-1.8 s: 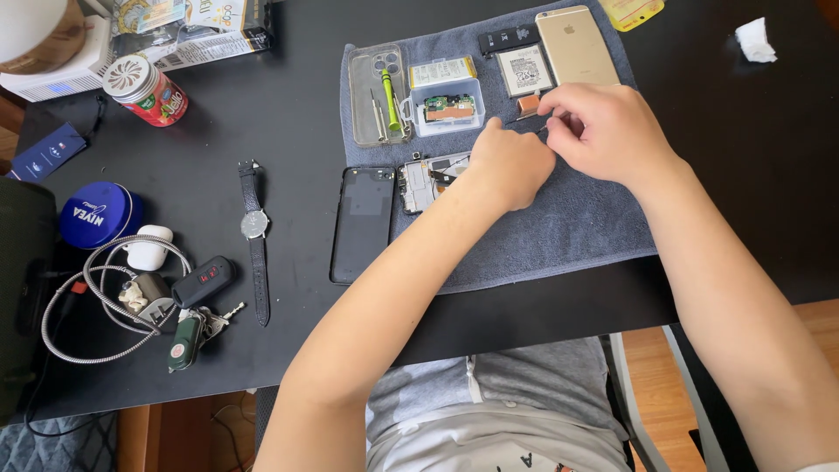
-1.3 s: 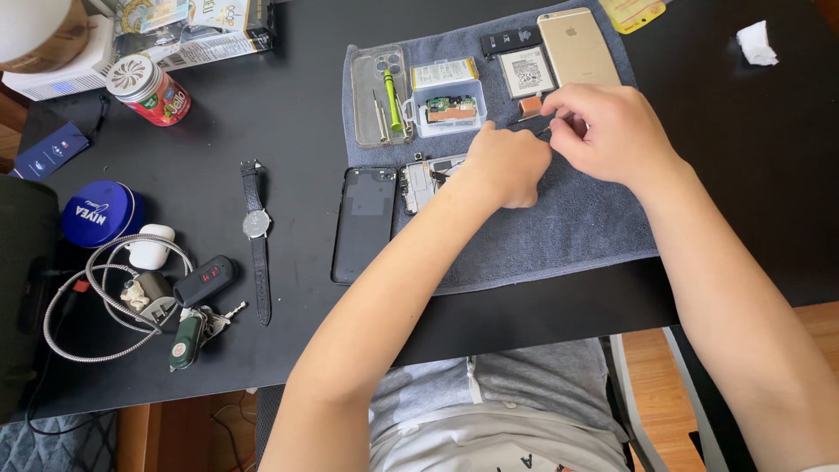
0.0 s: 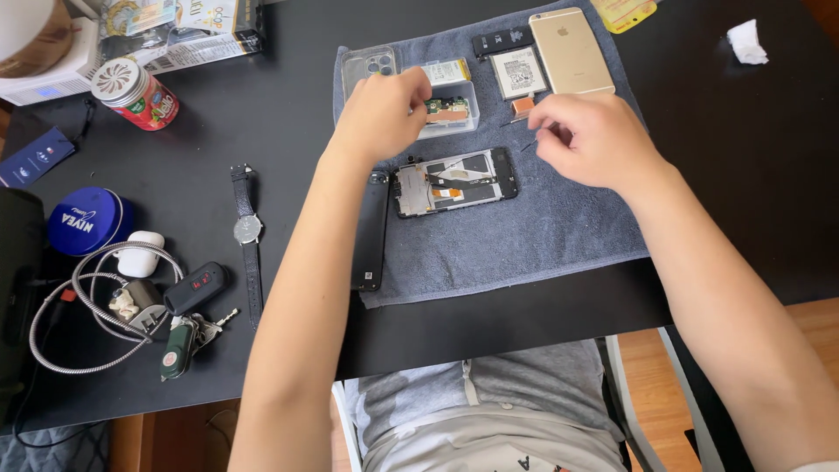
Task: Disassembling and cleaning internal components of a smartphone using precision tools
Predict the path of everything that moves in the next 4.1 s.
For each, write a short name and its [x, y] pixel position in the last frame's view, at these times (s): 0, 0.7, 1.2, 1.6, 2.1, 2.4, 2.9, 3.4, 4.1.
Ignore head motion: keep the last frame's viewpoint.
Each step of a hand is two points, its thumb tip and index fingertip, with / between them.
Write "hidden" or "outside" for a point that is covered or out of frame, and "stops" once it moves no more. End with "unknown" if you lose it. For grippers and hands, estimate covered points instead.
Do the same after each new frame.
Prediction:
opened smartphone chassis: [456, 181] [446, 189] stops
thin silver screwdriver: [535, 143] [510, 179] [508, 181] hidden hidden hidden hidden hidden hidden
left hand: [409, 107]/[419, 104] [477, 214]/[471, 159] stops
right hand: [543, 134]/[536, 131] [516, 171]/[516, 179] [512, 169]/[511, 182] [505, 171]/[501, 181] [509, 173]/[507, 182] [507, 169]/[499, 176] [509, 172]/[491, 170] [511, 174]/[494, 171] [509, 171]/[503, 177]

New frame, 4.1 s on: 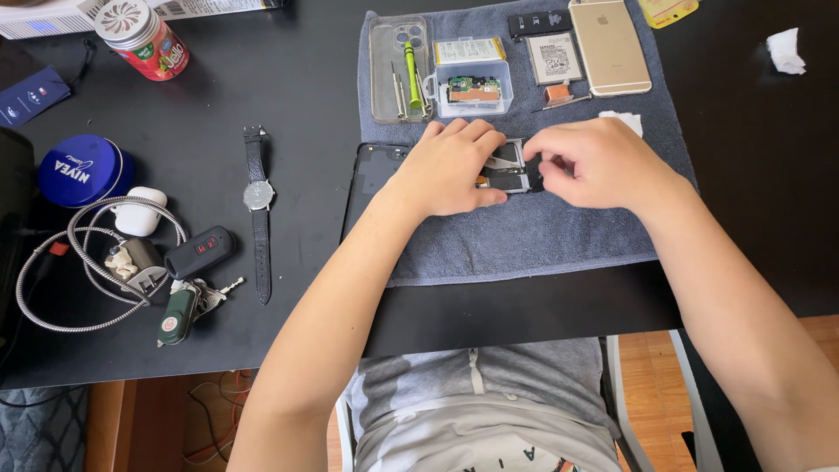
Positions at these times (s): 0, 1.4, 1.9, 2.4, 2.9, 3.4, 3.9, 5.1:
opened smartphone chassis: [499, 168] [447, 165] [460, 165] [507, 169] [507, 169] [507, 169] [490, 173] [493, 185]
thin silver screwdriver: hidden hidden hidden hidden [564, 177] [585, 100] [564, 126] [580, 136]
left hand: [502, 199]/[502, 144] [527, 193]/[531, 176] [531, 191]/[535, 182] [524, 142]/[512, 140] [446, 91]/[446, 102] [472, 139]/[474, 117] [493, 206]/[491, 146] [459, 201]/[471, 190]
right hand: [545, 159]/[539, 165] [552, 158]/[549, 165] [557, 153]/[553, 156] [563, 153]/[554, 155] [564, 152]/[551, 158] [585, 111]/[578, 99] [576, 140]/[577, 128] [524, 248]/[518, 226]

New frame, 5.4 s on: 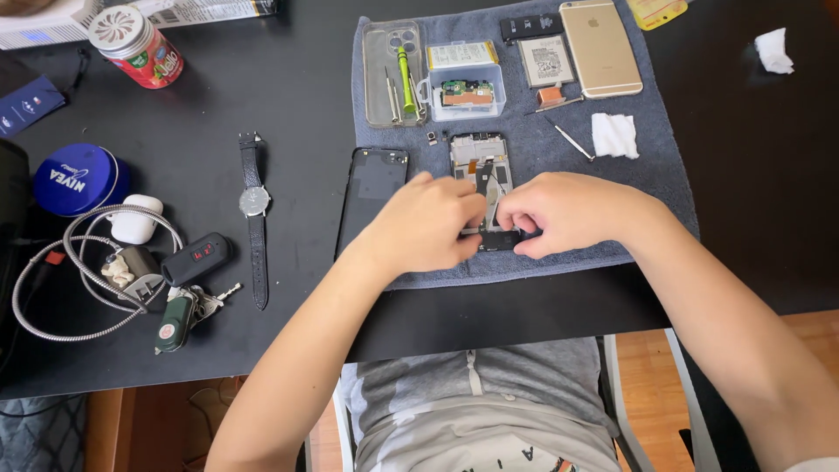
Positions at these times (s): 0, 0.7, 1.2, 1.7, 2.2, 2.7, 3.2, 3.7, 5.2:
black plastic speaker cover: [497, 241] [501, 241] [504, 239] [503, 240] [504, 238] [505, 237] [505, 237] [501, 236] [466, 96]
left hand: [472, 240]/[471, 229] [483, 252]/[494, 222] [484, 252]/[489, 226] [482, 252]/[488, 227] [482, 249]/[489, 223] [482, 250]/[487, 218] [480, 248]/[486, 222] [485, 248]/[494, 220] [441, 235]/[457, 213]
right hand: [522, 251]/[516, 231] [522, 250]/[529, 234] [522, 249]/[526, 237] [520, 248]/[523, 236] [522, 245]/[522, 235] [523, 245]/[524, 234] [522, 245]/[522, 235] [517, 245]/[520, 233] [518, 101]/[512, 97]

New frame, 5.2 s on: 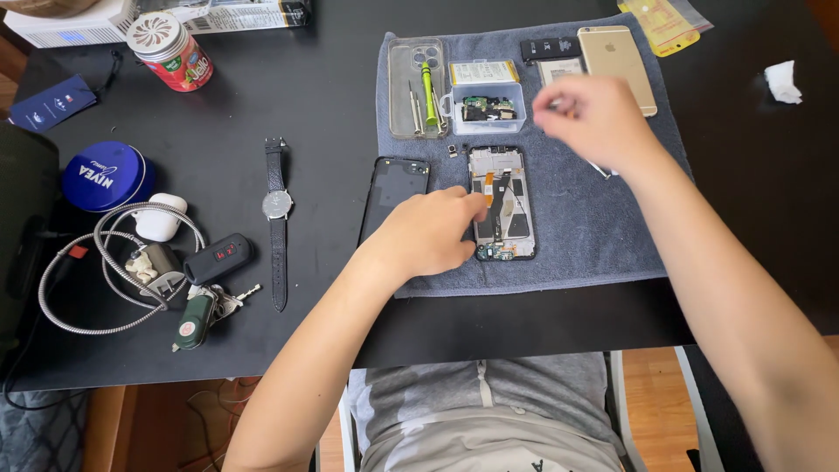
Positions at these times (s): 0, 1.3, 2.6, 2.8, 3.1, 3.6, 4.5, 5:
left hand: [460, 244]/[475, 223] [502, 240]/[494, 238] [506, 240]/[504, 234] [494, 218]/[490, 221] [481, 236]/[481, 242] [489, 245]/[495, 242] [490, 213]/[477, 228] [478, 211]/[461, 228]
right hand: [538, 118]/[533, 114] [525, 240]/[545, 245] [526, 238]/[541, 242] [524, 242]/[542, 243] [518, 240]/[526, 245] [522, 242]/[512, 248] [501, 245]/[497, 244] [499, 243]/[507, 246]

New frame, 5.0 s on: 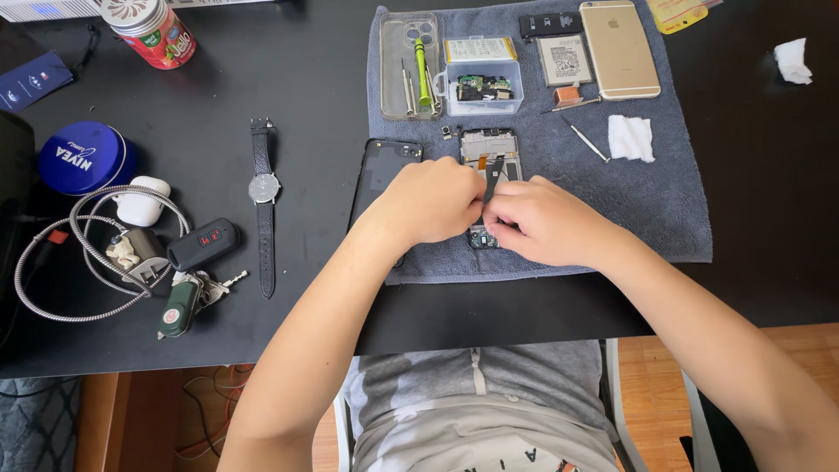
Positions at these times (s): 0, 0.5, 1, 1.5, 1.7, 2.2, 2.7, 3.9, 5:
left hand: [472, 196]/[454, 214] [464, 211]/[469, 212] [466, 218]/[472, 213] [469, 222]/[473, 209] [467, 221]/[474, 207] [473, 227]/[490, 226] [477, 228]/[488, 229] [483, 244]/[494, 229] [487, 250]/[496, 225]
right hand: [493, 229]/[502, 232] [493, 227]/[506, 230] [490, 226]/[503, 227] [494, 220]/[499, 219] [506, 210]/[505, 215] [522, 221]/[520, 231] [524, 225]/[525, 234] [524, 238]/[526, 236] [522, 243]/[533, 238]

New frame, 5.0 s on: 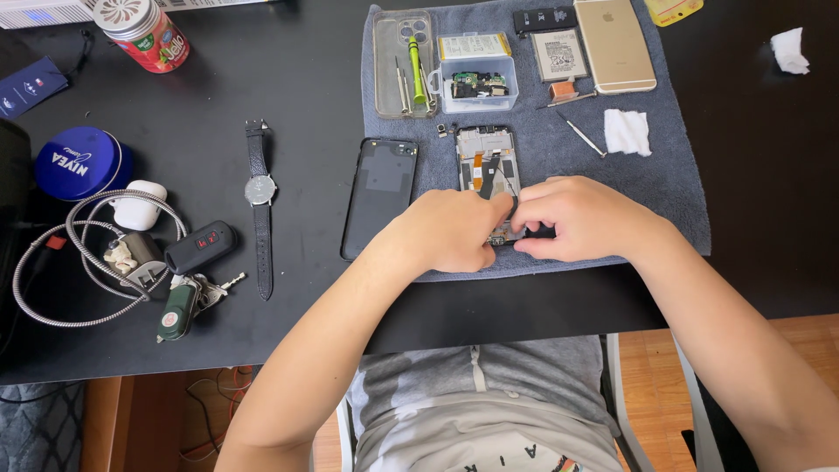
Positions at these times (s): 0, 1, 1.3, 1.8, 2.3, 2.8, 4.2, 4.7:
opened smartphone chassis: [490, 180] [489, 180] [490, 181] [490, 180] [488, 177] [488, 176] [494, 160] [494, 160]
small green charging circuit board: [499, 236] [499, 236] [499, 236] [493, 237] [492, 235] [490, 235] [497, 208] [499, 199]
left hand: [484, 249]/[493, 223] [483, 248]/[493, 234] [483, 248]/[493, 228] [483, 248]/[496, 224] [484, 248]/[492, 221] [488, 254]/[497, 218] [505, 215]/[504, 196] [500, 207]/[502, 190]
right hand: [519, 241]/[530, 236] [523, 241]/[533, 234] [522, 243]/[530, 235] [513, 246]/[519, 235] [504, 236]/[516, 234] [507, 234]/[514, 236] [524, 208]/[518, 205] [528, 200]/[527, 196]

